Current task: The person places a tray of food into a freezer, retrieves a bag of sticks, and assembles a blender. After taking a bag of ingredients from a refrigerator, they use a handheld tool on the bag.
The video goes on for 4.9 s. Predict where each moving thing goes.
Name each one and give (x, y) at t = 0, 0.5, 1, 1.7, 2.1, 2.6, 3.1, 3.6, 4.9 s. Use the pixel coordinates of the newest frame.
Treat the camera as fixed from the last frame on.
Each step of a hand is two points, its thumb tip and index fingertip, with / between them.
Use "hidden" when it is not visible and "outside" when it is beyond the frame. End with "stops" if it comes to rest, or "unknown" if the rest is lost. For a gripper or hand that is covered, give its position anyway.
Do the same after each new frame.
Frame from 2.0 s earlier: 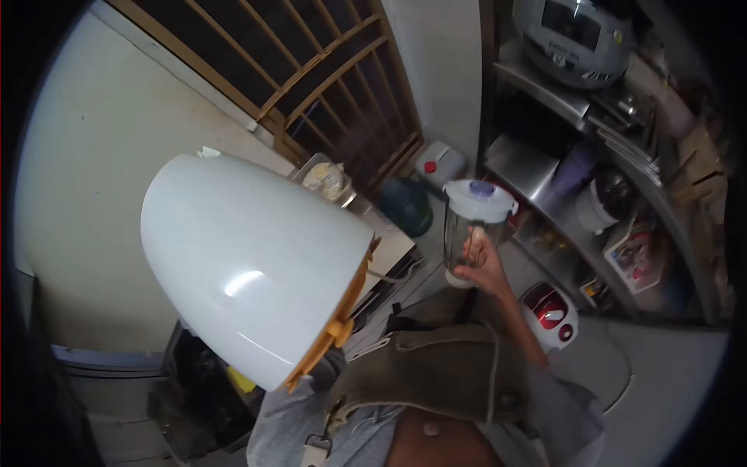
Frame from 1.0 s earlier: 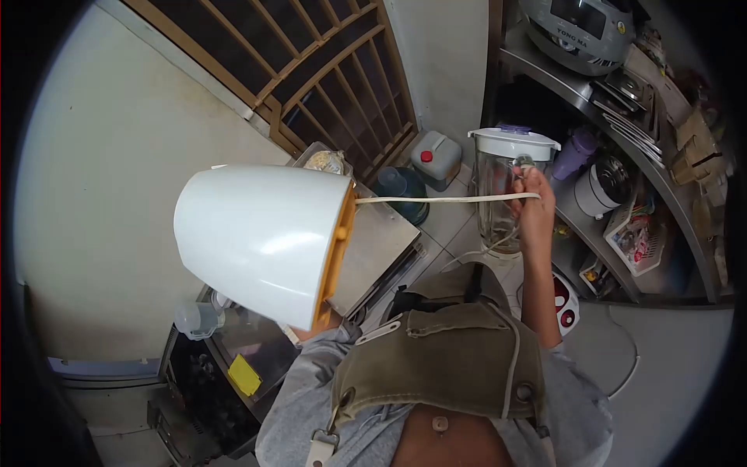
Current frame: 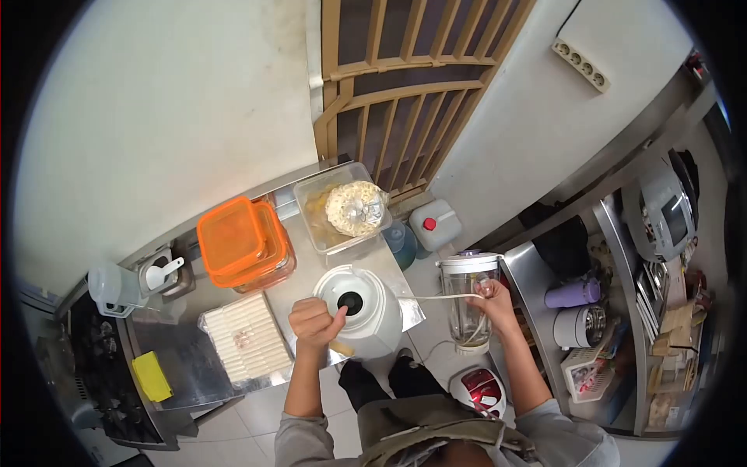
white blender base: (357, 311) (370, 306) (371, 293) (373, 308) stops
clear glass blender jar: (469, 304) (448, 294) (489, 289) (383, 309) (376, 298) (378, 297) (374, 294) (364, 288) (382, 285)
white blender lid with purple cap: (469, 260) (446, 251) (503, 245) (410, 281) (403, 250) (385, 256) (374, 253) (360, 253) (398, 261)
white power cord with plug: (444, 297) (427, 277) (423, 344) hidden hidden hidden hidden hidden (423, 331)
left hand: (344, 307)/(322, 328) (377, 308)/(361, 327) (381, 298)/(375, 321) (354, 348)/(321, 291) (366, 361)/(335, 318) (400, 371)/(349, 331) (409, 355)/(350, 328) (456, 349)/(398, 325) (390, 328)/(362, 321)
right hand: (468, 299)/(481, 292) (450, 287)/(461, 282) (513, 280)/(513, 290) (499, 265)/(485, 293) (462, 220)/(443, 230) (423, 205)/(410, 222) (438, 205)/(422, 227) (418, 199)/(398, 213) (429, 342)/(432, 342)

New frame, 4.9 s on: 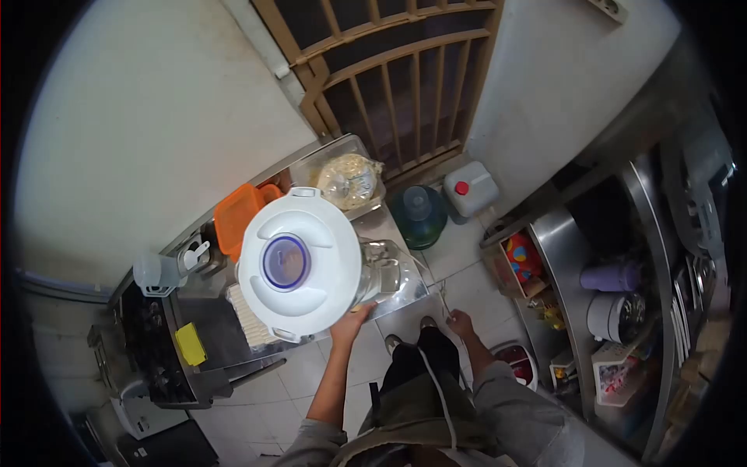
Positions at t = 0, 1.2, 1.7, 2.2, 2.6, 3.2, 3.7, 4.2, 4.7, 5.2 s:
white blender lid with purple cap: (299, 264) (299, 264) (299, 264) (299, 264) (299, 264) (299, 264) (299, 264) (275, 270) (183, 274) (301, 336)
white power cord with plug: (445, 304) (517, 368) (650, 206) outside (551, 4) (451, 87) stops
left hand: (375, 304)/(350, 295) (370, 307)/(315, 285) (384, 294)/(331, 285) (390, 282)/(340, 286) (391, 280)/(338, 292) (399, 288)/(366, 281) (369, 312)/(322, 304) (347, 345)/(343, 334) (334, 323)/(331, 311) (326, 417)/(324, 414)
right hand: (447, 317)/(450, 317) (580, 459)/(581, 456) (655, 109)/(651, 101) (608, 7)/outside (603, 3)/outside (576, 25)/(574, 28) (382, 212)/(384, 176) (273, 282)/(258, 237) (199, 260)/(181, 175) (312, 331)/(299, 316)

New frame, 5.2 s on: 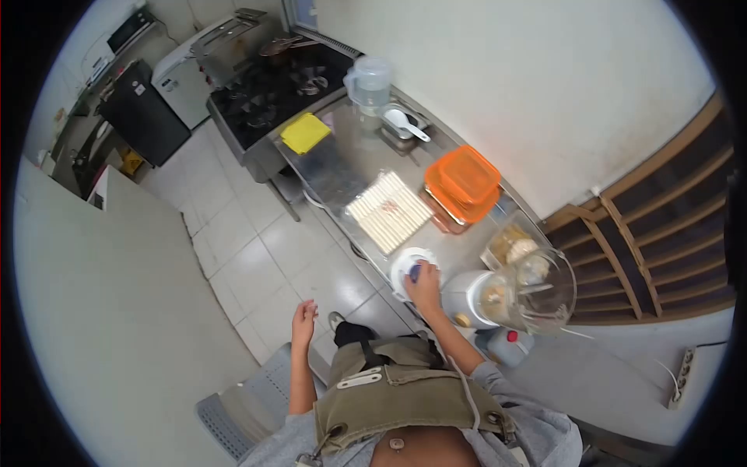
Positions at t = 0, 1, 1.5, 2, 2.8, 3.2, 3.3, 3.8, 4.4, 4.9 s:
white blender lid with purple cap: (413, 273) (320, 216) hidden hidden hidden hidden hidden hidden hidden hidden
dark refrigerator door: (146, 117) (146, 117) (146, 117) (146, 117) (146, 117) (146, 117) (151, 100) stops
left hand: (314, 306)/(312, 301) (208, 225)/(208, 218) (128, 217)/(123, 216) (111, 132)/(106, 136) (98, 137)/(103, 135) (94, 150)/(95, 150) (96, 152)/(97, 152) (109, 143)/(110, 143) (122, 128)/(124, 124) (117, 127)/(119, 125)
right hand: (408, 276)/(419, 261) (273, 181)/(274, 168) (149, 115)/(147, 112) (141, 83)/(145, 79) (98, 142)/(99, 143) (98, 113)/(99, 110) (99, 111)/(100, 109) (100, 113)/(100, 114) (108, 106)/(108, 107) (111, 103)/(111, 104)

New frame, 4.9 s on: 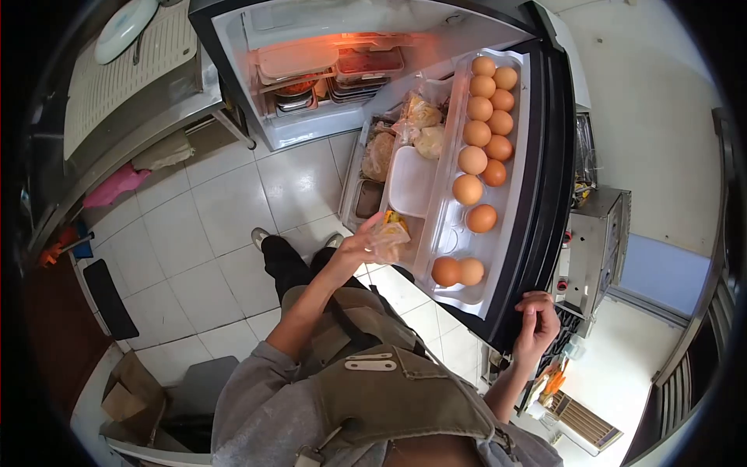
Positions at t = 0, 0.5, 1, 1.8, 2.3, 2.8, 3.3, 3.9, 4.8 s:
dark refrigerator door: (484, 193) (461, 170) (413, 92) (380, 69) stops
clear plastic bag of orange and yellow ingredients: (386, 236) hidden hidden hidden (536, 421) (599, 351) (612, 355) outside hidden
left hand: (375, 256)/(384, 248) (219, 300)/(224, 293) (80, 309)/(71, 286) (184, 238)/(170, 137) (353, 236)/(405, 203) (464, 286)/(474, 246) (523, 296)/(530, 276) (396, 287)/(400, 232) (89, 314)/(87, 288)
right hand: (530, 302)/(525, 310) (490, 324)/(487, 327) (292, 213)/(287, 191) (252, 195)/(254, 139) (430, 268)/(436, 238) (507, 290)/(511, 273) (536, 317)/(540, 313) (444, 280)/(448, 269) (95, 298)/(79, 276)

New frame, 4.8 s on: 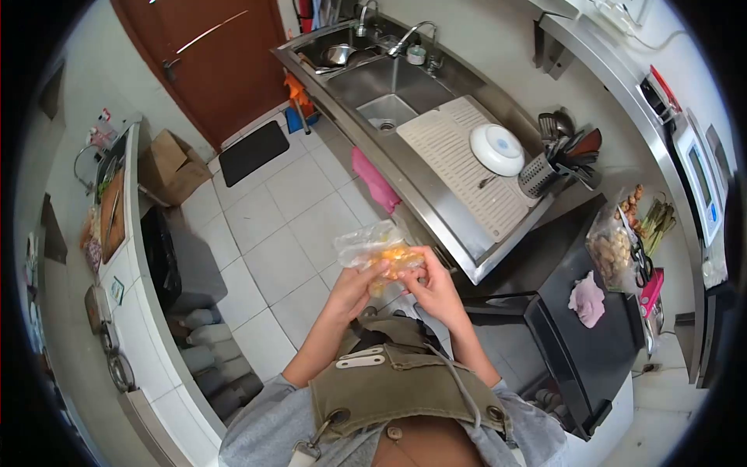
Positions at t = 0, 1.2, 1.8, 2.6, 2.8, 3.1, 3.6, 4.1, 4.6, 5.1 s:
clear plastic bag of orange and yellow ingredients: (379, 253) (354, 240) (222, 195) (200, 80) (199, 83) (203, 83) (153, 153) (134, 271) (255, 297) (305, 280)
black and green knife sharpener: hidden hidden outside outside outside outside (160, 48) (141, 240) stops
left hand: (386, 264)/(388, 249) (361, 244)/(358, 232) (234, 195)/(225, 185) (199, 80)/(201, 80) (200, 81)/(202, 83) (196, 83)/(201, 83) (148, 154)/(152, 154) (134, 278)/(134, 276) (257, 301)/(256, 309) (312, 282)/(310, 288)
right hand: (401, 275)/(407, 253) (373, 254)/(380, 237) (244, 188)/(242, 184) outside outside outside (165, 57)/(165, 54) (117, 205)/(116, 205) (194, 235)/(196, 236) (233, 303)/(234, 303)

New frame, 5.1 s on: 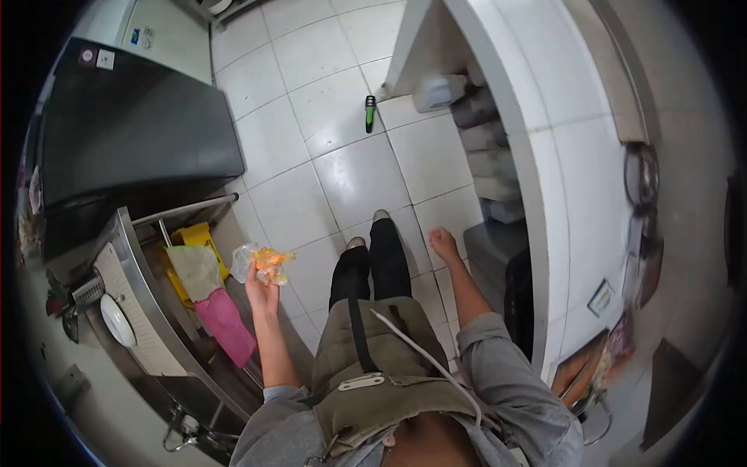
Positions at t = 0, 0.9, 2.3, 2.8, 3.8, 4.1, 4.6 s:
clear plastic bag of orange and yellow ingredients: (263, 264) (283, 256) (634, 179) (607, 168) stops
black and green knife sharpener: (370, 113) (331, 96) hidden hidden hidden hidden hidden
left hand: (250, 261)/(260, 251) (276, 257)/(281, 253) (627, 163)/(643, 138) (593, 178)/(617, 156) stops
right hand: (430, 235)/(429, 234) (344, 122)/(340, 119) (683, 273)/(671, 278) (679, 179)/(671, 188) (678, 197)/(671, 203) (674, 199)/(667, 206) (664, 196)/(657, 200)

